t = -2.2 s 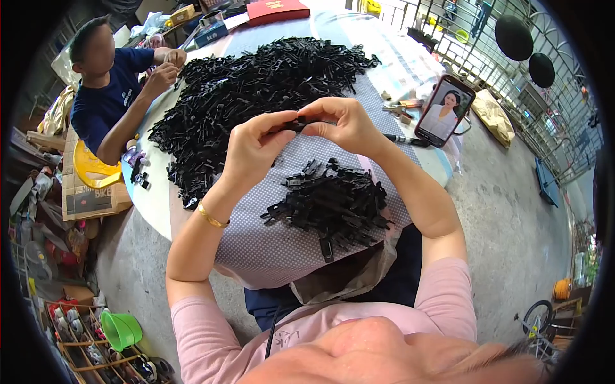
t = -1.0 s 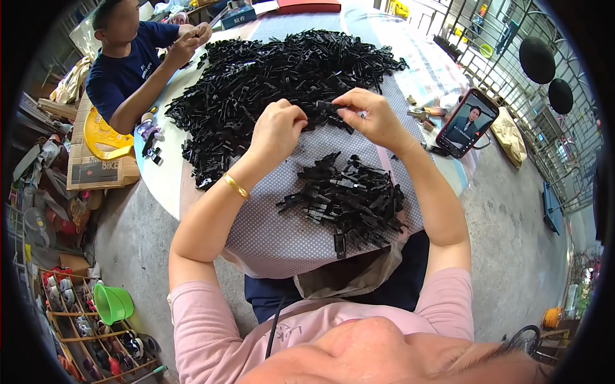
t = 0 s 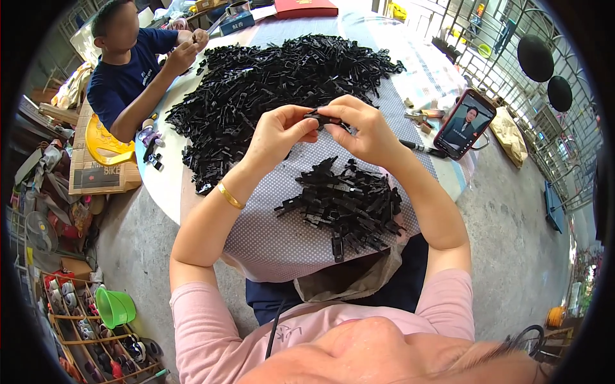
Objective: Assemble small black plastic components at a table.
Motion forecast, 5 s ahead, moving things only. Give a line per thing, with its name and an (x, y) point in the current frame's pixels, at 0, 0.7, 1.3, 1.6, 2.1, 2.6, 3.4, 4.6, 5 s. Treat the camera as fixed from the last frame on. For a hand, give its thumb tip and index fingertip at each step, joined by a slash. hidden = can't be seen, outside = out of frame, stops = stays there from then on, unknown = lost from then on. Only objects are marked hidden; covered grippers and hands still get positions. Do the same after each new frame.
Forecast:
black plastic clip: hidden hidden hidden hidden (332, 116) (335, 116) (316, 120) (321, 118) (324, 178)
left hand: (312, 121)/(313, 115) (317, 136)/(321, 121) (293, 147)/(288, 134) (310, 132)/(318, 114) (322, 139)/(332, 125) (320, 138)/(326, 128) (309, 114)/(314, 109) (313, 122)/(321, 114) (330, 194)/(344, 166)
right hand: (328, 132)/(323, 110) (346, 113)/(334, 106) (341, 126)/(337, 114) (338, 135)/(339, 125) (338, 118)/(338, 107) (337, 116)/(334, 109) (329, 125)/(322, 113) (327, 131)/(326, 109) (339, 140)/(345, 135)

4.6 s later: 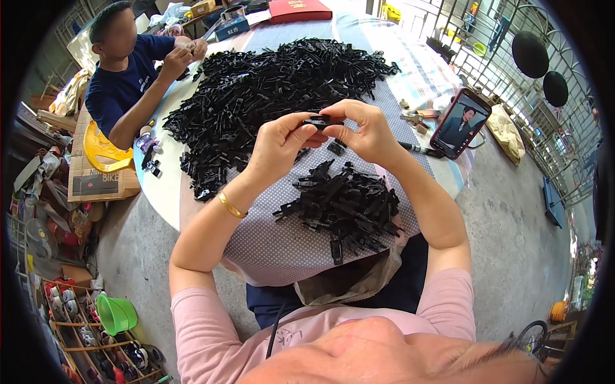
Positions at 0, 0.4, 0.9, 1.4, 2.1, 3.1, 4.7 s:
black plastic clip: (317, 122) (322, 181) hidden hidden hidden hidden hidden
black plastic clip: hidden hidden (298, 120) (295, 110) (309, 119) (317, 122) hidden
left hand: (310, 126)/(318, 118) (328, 197)/(342, 169) (294, 122)/(294, 113) (299, 117)/(298, 106) (296, 112)/(306, 115) (315, 131)/(314, 121) (294, 112)/(293, 108)
right hand: (324, 135)/(323, 113) (336, 143)/(342, 138) (306, 141)/(300, 130) (323, 126)/(319, 116) (318, 121)/(321, 117) (331, 118)/(326, 96) (326, 121)/(317, 116)

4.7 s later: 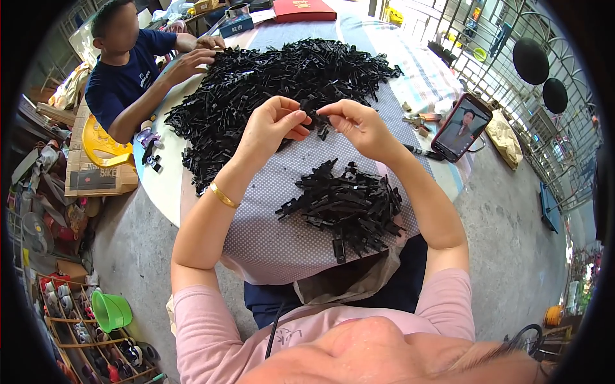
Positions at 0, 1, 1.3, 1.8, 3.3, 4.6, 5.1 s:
handful of black clips: hidden hidden hidden hidden (351, 200) (351, 200) (348, 214)
black plastic clip: (311, 114) (322, 127) (321, 128) (325, 136) hidden hidden hidden
left hand: (299, 111)/(297, 107) (317, 133)/(316, 127) (317, 138)/(317, 125) (321, 141)/(327, 127) (322, 297)/(330, 280) (331, 268)/(325, 250) (330, 272)/(321, 251)
right hand: (330, 120)/(321, 115) (325, 144)/(320, 120) (325, 143)/(324, 124) (370, 183)/(357, 141) (346, 289)/(347, 284) (355, 257)/(355, 218) (341, 238)/(338, 210)

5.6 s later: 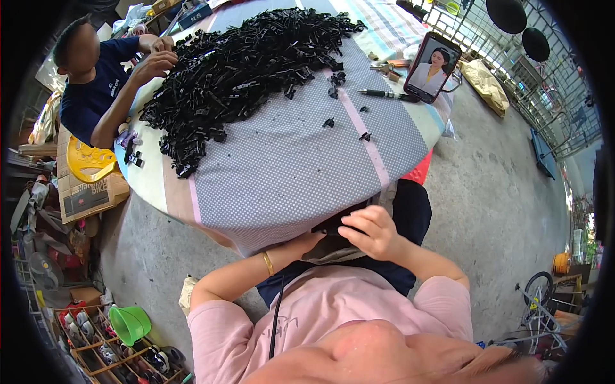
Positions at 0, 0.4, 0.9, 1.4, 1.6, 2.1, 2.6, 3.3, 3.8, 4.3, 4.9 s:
large heap of black plastic parts: (237, 72) (237, 72) (237, 72) (229, 63) (226, 62) (219, 71) (231, 79) (234, 81) (230, 73) stops
beige woven sack: (344, 240) (347, 227) hidden hidden hidden (340, 233) stops
black plastic clip: hidden hidden hidden hidden hidden hidden hidden hidden hidden (277, 125) (275, 98)
left hand: (325, 235)/(319, 223) (328, 258)/(332, 246) (292, 155)/(291, 126) (285, 144)/(278, 113) (284, 128)/(272, 94) (292, 136)/(278, 96) (288, 133)/(292, 111) (310, 139)/(310, 104) (272, 115)/(267, 81) (274, 131)/(272, 122) (267, 98)/(273, 96)
right hand: (350, 237)/(342, 230) (354, 264)/(345, 258) (349, 0)/(351, 11) (299, 11)/(304, 26) (289, 19)/(289, 34) (305, 22)/(311, 26) (319, 34)/(320, 37) (342, 140)/(338, 94) (294, 106)/(294, 87) (310, 98)/(310, 89) (308, 93)/(313, 85)

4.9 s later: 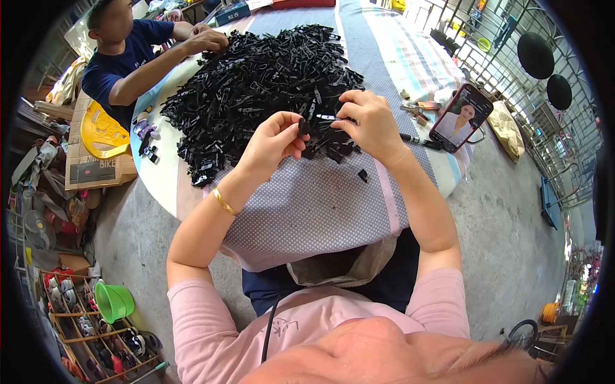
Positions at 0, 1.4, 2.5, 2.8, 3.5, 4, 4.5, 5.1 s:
black plastic clip: (304, 127) (303, 122) (310, 127) (317, 133) (329, 158) (335, 206) stops
black plastic clip: hidden hidden hidden hidden hidden (309, 145) (308, 124) (311, 130)
flat black plastic strip: (328, 118) (324, 120) (320, 128) (324, 135) hidden hidden hidden hidden
left hand: (296, 126)/(302, 123) (296, 125)/(298, 118) (306, 135)/(308, 124) (311, 143)/(314, 129) (319, 172)/(325, 156) (299, 148)/(301, 144) (303, 131)/(309, 115) (309, 139)/(309, 120)
right hand: (337, 126)/(343, 120) (335, 112)/(329, 109) (321, 135)/(318, 118) (322, 145)/(317, 124) (338, 125)/(327, 113) (331, 124)/(327, 118) (325, 130)/(327, 103) (318, 137)/(314, 127)

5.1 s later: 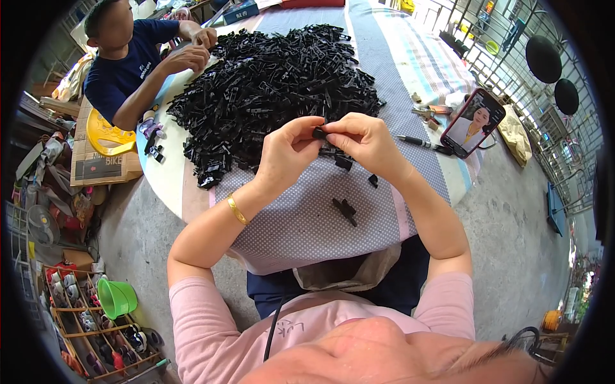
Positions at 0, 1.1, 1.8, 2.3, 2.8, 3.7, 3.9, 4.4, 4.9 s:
black plastic clip: (320, 132) (348, 204) stops
black plastic clip: hidden hidden (322, 127) (322, 130) (328, 132) (350, 187) stops
left hand: (318, 142)/(317, 122) (332, 168)/(331, 155) (312, 128)/(318, 124) (315, 138)/(320, 119) (320, 142)/(320, 115) (334, 151)/(335, 147) (334, 158)/(333, 154) (322, 143)/(324, 127) (324, 134)/(321, 117)
right hand: (327, 140)/(323, 130) (327, 139)/(329, 131) (329, 133)/(325, 121) (330, 140)/(328, 127) (331, 145)/(329, 121) (354, 125)/(358, 117) (354, 142)/(352, 132) (351, 126)/(349, 102) (355, 108)/(357, 100)

